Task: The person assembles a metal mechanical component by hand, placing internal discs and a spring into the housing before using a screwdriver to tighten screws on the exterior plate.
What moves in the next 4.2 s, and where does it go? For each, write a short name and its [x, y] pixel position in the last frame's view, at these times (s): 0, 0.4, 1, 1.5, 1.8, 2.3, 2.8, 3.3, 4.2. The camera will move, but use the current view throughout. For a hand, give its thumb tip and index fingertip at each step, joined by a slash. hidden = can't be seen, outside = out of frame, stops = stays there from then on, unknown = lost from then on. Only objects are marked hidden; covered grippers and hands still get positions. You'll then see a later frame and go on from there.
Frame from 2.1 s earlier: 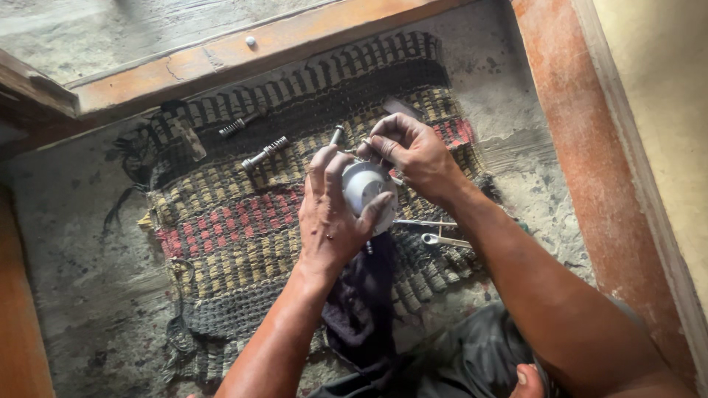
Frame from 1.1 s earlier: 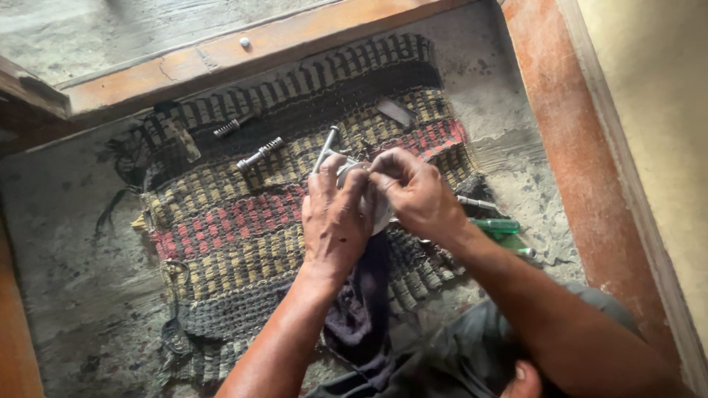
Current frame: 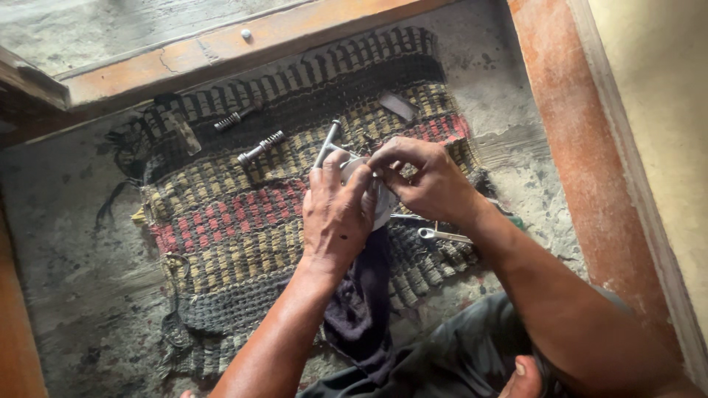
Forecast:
left hand: [374, 186]/[368, 165] [376, 186]/[370, 163] [382, 202]/[343, 142] [360, 168]/[339, 155] [384, 201]/[341, 165] [372, 198]/[347, 160] [374, 190]/[346, 163] [376, 187]/[351, 161] [370, 184]/[348, 158]
right hand: [381, 174]/[372, 165] [377, 178]/[376, 172] [379, 184]/[374, 158] [376, 205]/[373, 170] [378, 203]/[378, 168] [375, 200]/[374, 169] [393, 177]/[383, 168] [378, 174]/[370, 166] [367, 166]/[379, 163]

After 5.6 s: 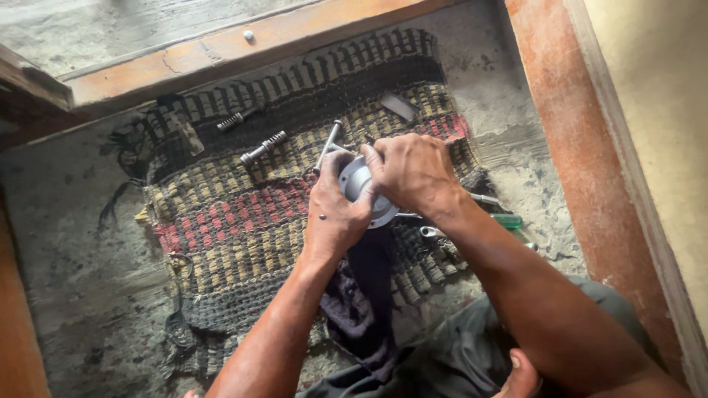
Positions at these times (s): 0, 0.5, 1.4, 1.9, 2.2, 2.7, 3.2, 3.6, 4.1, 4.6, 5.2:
round silver metal housing: [364, 190] [361, 190] [330, 202] [328, 203] [329, 206] [347, 194] stops
left hand: [375, 179]/[351, 157] [371, 178]/[354, 156] [342, 202]/[325, 155] [346, 210]/[309, 180] [335, 215]/[308, 177] [357, 191]/[333, 167] stops
right hand: [366, 151]/[382, 162] [365, 158]/[382, 158] [371, 146]/[363, 133] [362, 153]/[349, 140] [369, 150]/[354, 133] [358, 170]/[357, 160] [359, 174]/[354, 166] [356, 162]/[369, 169] [350, 158]/[361, 164] [352, 154]/[365, 171] [351, 155]/[362, 164]

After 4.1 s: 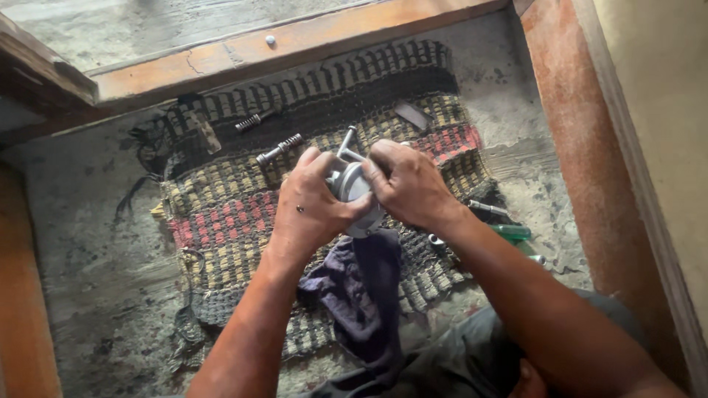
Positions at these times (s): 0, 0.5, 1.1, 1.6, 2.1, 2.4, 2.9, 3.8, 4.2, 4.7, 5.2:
round silver metal housing: [356, 196] [356, 196] [357, 196] [337, 198] [336, 198] [334, 203] [336, 192] [338, 190] [335, 190] [334, 187] [346, 200]
left hand: [366, 195]/[344, 176] [365, 197]/[344, 174] [367, 197]/[344, 173] [340, 195]/[316, 179] [343, 198]/[312, 178] [336, 204]/[304, 181] [340, 182]/[317, 165] [343, 179]/[317, 166] [339, 179]/[313, 168] [337, 175]/[311, 171] [334, 223]/[312, 185]
right hand: [363, 162]/[373, 168] [365, 158]/[376, 176] [364, 159]/[373, 169] [408, 153]/[388, 129] [393, 152]/[390, 139] [394, 151]/[393, 146] [370, 204]/[368, 192] [379, 197]/[369, 189] [365, 178]/[376, 195] [358, 185]/[372, 199] [340, 224]/[351, 165]

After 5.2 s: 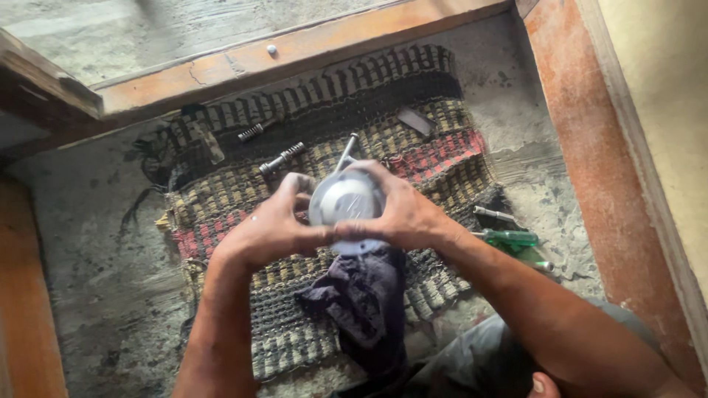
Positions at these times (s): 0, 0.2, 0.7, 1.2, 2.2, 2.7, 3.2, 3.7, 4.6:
round silver metal housing: [347, 208] [339, 239] [354, 225] [352, 206] [352, 203] stops
left hand: [337, 232]/[313, 193] [339, 230]/[336, 190] [364, 231]/[343, 194] [359, 205]/[327, 186] [360, 194]/[330, 184] [362, 192]/[331, 180] [361, 192]/[330, 181] [363, 192]/[329, 179] [361, 189]/[325, 174]
right hand: [342, 232]/[351, 173] [336, 258]/[330, 204] [382, 166]/[382, 148] [386, 196]/[379, 189] [370, 181]/[381, 190] [373, 188]/[383, 191] [374, 186]/[384, 195] [380, 167]/[376, 159] [395, 188]/[384, 176]

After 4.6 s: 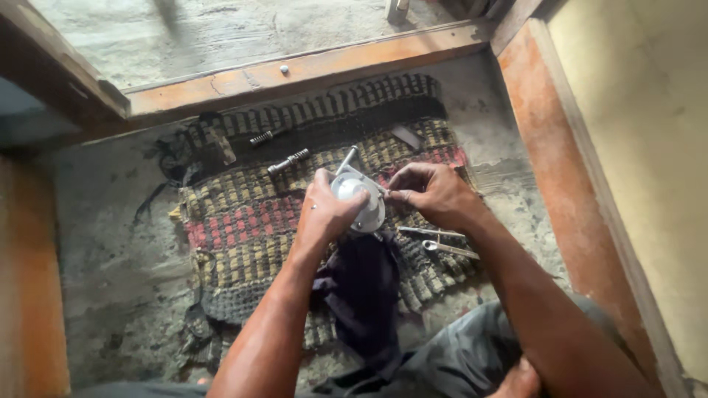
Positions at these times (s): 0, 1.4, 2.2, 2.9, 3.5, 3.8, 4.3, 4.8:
long green-handled screwdriver: [456, 234] [456, 234] [456, 234] [456, 234] [463, 176] [484, 164] [468, 163] [454, 166]
right hand: [396, 191]/[386, 181] [386, 209]/[385, 203] [379, 208]/[382, 194] [456, 208]/[445, 201] [487, 199]/[479, 161] [494, 149]/[509, 115] [488, 137]/[535, 92] [470, 144]/[507, 103]

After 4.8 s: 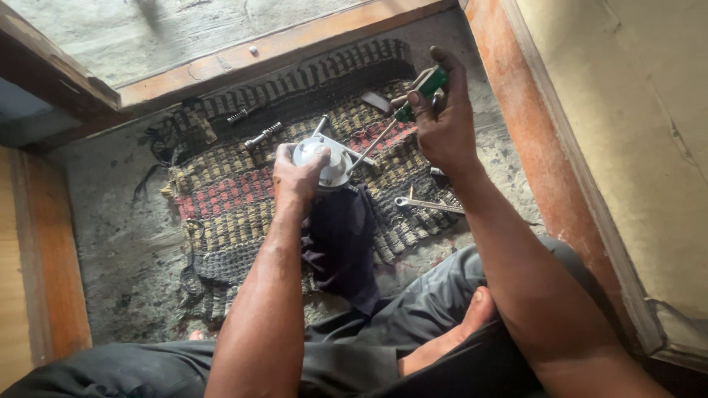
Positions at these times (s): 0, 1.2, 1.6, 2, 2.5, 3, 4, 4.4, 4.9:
long green-handled screwdriver: [397, 118] [403, 107] [388, 126] [389, 116] [413, 93] [429, 69] [424, 64] [406, 86] [408, 76]
right hand: [412, 97]/[434, 51] [420, 82]/[437, 49] [397, 97]/[406, 100] [410, 85]/[411, 85] [394, 75]/[408, 40] [412, 81]/[410, 30] [405, 65]/[411, 24] [396, 80]/[406, 42] [388, 73]/[394, 36]

